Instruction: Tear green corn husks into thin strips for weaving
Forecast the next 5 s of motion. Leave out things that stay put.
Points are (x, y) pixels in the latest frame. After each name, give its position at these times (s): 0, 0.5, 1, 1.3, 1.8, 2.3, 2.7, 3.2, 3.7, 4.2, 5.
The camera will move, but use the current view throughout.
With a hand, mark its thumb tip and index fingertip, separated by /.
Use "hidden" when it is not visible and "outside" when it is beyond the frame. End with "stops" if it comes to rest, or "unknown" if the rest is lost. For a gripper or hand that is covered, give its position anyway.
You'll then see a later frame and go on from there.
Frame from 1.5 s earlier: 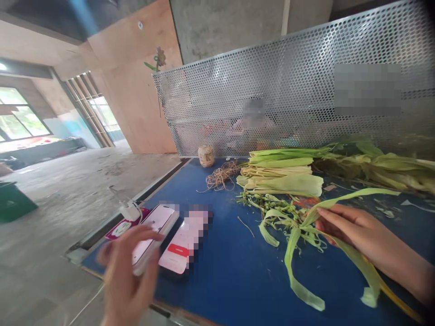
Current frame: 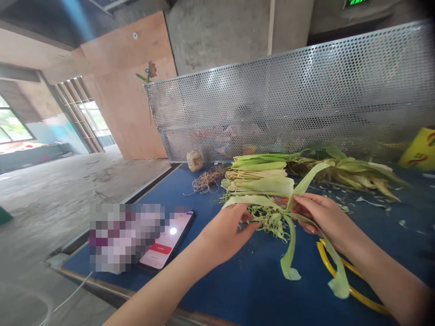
knotted green corn husk strips: (286, 213) (279, 212) (278, 210) (270, 206) (267, 203) (281, 213) (289, 232) (280, 221) (278, 229) (281, 224) (271, 204)
left hand: (260, 223)/(255, 223) (287, 222)/(290, 220) (275, 204)/(288, 213) (265, 200)/(275, 201) (267, 203)/(268, 203) (282, 218)/(279, 210) (283, 224)/(293, 241) (288, 215)/(298, 222) (286, 229)/(280, 247) (290, 223)/(290, 228) (272, 200)/(280, 202)
right hand: (290, 195)/(294, 210) (278, 191)/(287, 206) (277, 196)/(283, 202) (279, 210)/(278, 207) (284, 204)/(283, 206) (288, 195)/(285, 196) (309, 194)/(320, 205) (287, 189)/(273, 196) (273, 213)/(275, 207) (285, 195)/(278, 202) (295, 210)/(281, 200)

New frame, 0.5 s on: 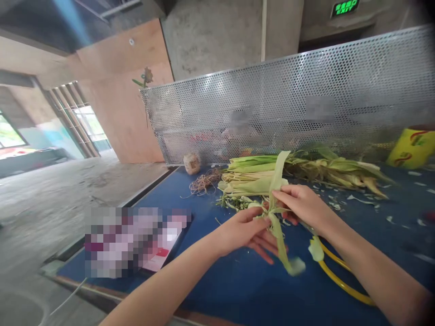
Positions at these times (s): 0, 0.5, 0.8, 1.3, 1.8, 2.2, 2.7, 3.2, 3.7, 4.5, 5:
knotted green corn husk strips: (271, 212) (271, 210) (264, 207) (260, 203) (273, 213) (280, 231) (273, 221) (271, 228) (273, 224) (264, 204) (255, 213)
left hand: (278, 221)/(282, 219) (267, 204)/(280, 212) (259, 201)/(268, 201) (260, 203)/(261, 203) (274, 217)/(271, 210) (275, 223)/(284, 239) (279, 214)/(289, 220) (278, 227)/(273, 245) (282, 222)/(282, 227) (265, 200)/(272, 202) (255, 205)/(262, 208)
right hand: (270, 191)/(279, 206) (270, 196)/(276, 202) (272, 210)/(271, 207) (276, 203)/(275, 206) (279, 195)/(276, 196) (297, 194)/(307, 204) (279, 189)/(266, 196) (266, 213)/(269, 208) (277, 195)/(271, 202) (285, 209)/(272, 200) (264, 228)/(264, 231)

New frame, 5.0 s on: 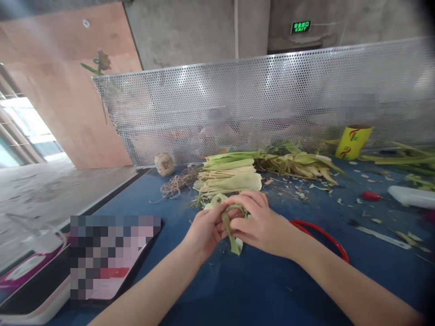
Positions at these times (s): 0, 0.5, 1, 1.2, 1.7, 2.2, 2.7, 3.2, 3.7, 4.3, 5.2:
knotted green corn husk strips: (227, 213) (239, 222) (241, 220) (246, 225) (252, 229) (238, 216) (229, 207) (231, 201) (236, 202) (238, 210) (239, 211)
left hand: (227, 204)/(234, 206) (253, 226)/(256, 238) (250, 229)/(253, 244) (257, 226)/(259, 231) (260, 223)/(266, 233) (241, 210)/(250, 212) (234, 203)/(240, 200) (237, 205)/(240, 200) (239, 209)/(240, 204) (238, 210)/(235, 206) (251, 221)/(253, 222)
right hand: (236, 227)/(236, 231) (241, 208)/(243, 203) (241, 213)/(240, 205) (245, 193)/(240, 205) (252, 181)/(255, 189) (259, 182)/(255, 178) (240, 225)/(230, 229) (244, 205)/(241, 205) (244, 201)/(244, 202) (250, 213)/(250, 215) (247, 212)/(251, 212)

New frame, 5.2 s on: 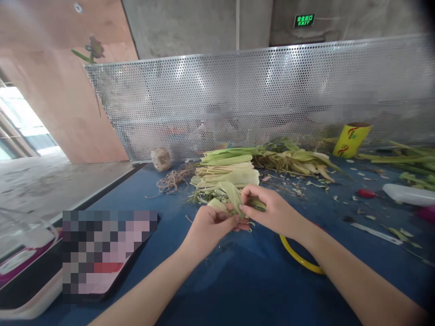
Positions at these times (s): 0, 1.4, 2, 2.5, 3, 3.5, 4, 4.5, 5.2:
knotted green corn husk strips: (236, 207) (240, 211) (248, 226) (248, 219) (245, 216) (240, 218) (236, 214) (232, 206) (230, 202)
left hand: (248, 217)/(249, 218) (246, 211)/(252, 217) (260, 224)/(262, 252) (255, 217)/(259, 237) (253, 219)/(261, 233) (246, 212)/(256, 234) (240, 208)/(252, 223) (234, 201)/(245, 210) (231, 197)/(241, 203)
right hand: (244, 208)/(248, 208) (251, 197)/(234, 209) (237, 214)/(237, 215) (249, 211)/(240, 197) (255, 206)/(241, 200) (251, 218)/(244, 222) (246, 213)/(247, 221) (244, 212)/(245, 218) (244, 209)/(239, 212)

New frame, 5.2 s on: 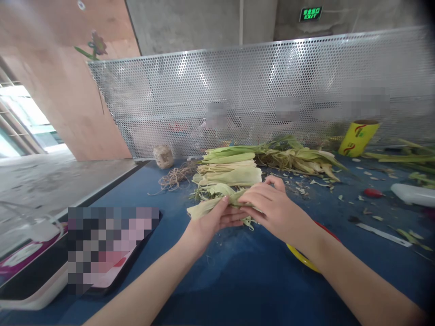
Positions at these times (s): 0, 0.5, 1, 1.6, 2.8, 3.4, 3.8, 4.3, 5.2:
knotted green corn husk strips: (232, 200) (232, 202) (233, 205) (231, 200) (223, 196) (219, 188) (215, 183) (228, 198) (226, 191)
left hand: (233, 195)/(242, 201) (233, 198)/(245, 207) (240, 204)/(249, 218) (228, 201)/(240, 208) (236, 202)/(239, 202) (224, 191)/(226, 187) (205, 179)/(210, 173) (231, 191)/(239, 191) (219, 183)/(221, 191)
right hand: (246, 207)/(241, 210) (249, 210)/(245, 216) (249, 214)/(251, 222) (247, 210)/(235, 211) (242, 215)/(233, 218) (243, 234)/(232, 237) (258, 223)/(250, 225) (260, 193)/(247, 177) (251, 198)/(252, 204)

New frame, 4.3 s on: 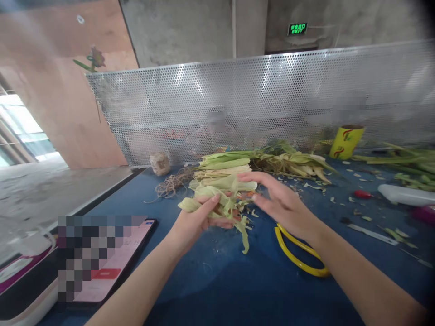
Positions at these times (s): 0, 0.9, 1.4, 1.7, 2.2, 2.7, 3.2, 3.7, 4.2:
knotted green corn husk strips: (223, 204) (221, 198) (227, 203) (230, 207) (233, 216) (237, 211) (247, 203) (243, 205) (232, 208)
left hand: (226, 198)/(234, 197) (215, 189)/(217, 197) (222, 196)/(222, 200) (219, 193)/(219, 205) (222, 207)/(219, 223) (244, 240)/(226, 237) (238, 243)/(234, 234) (223, 205)/(232, 211) (236, 211)/(234, 208)
right hand: (253, 199)/(241, 183) (246, 203)/(247, 209) (236, 214)/(245, 214) (234, 218)/(237, 211) (230, 232)/(229, 234) (234, 207)/(235, 210) (244, 199)/(245, 207) (244, 196)/(237, 210) (236, 222)/(228, 197)

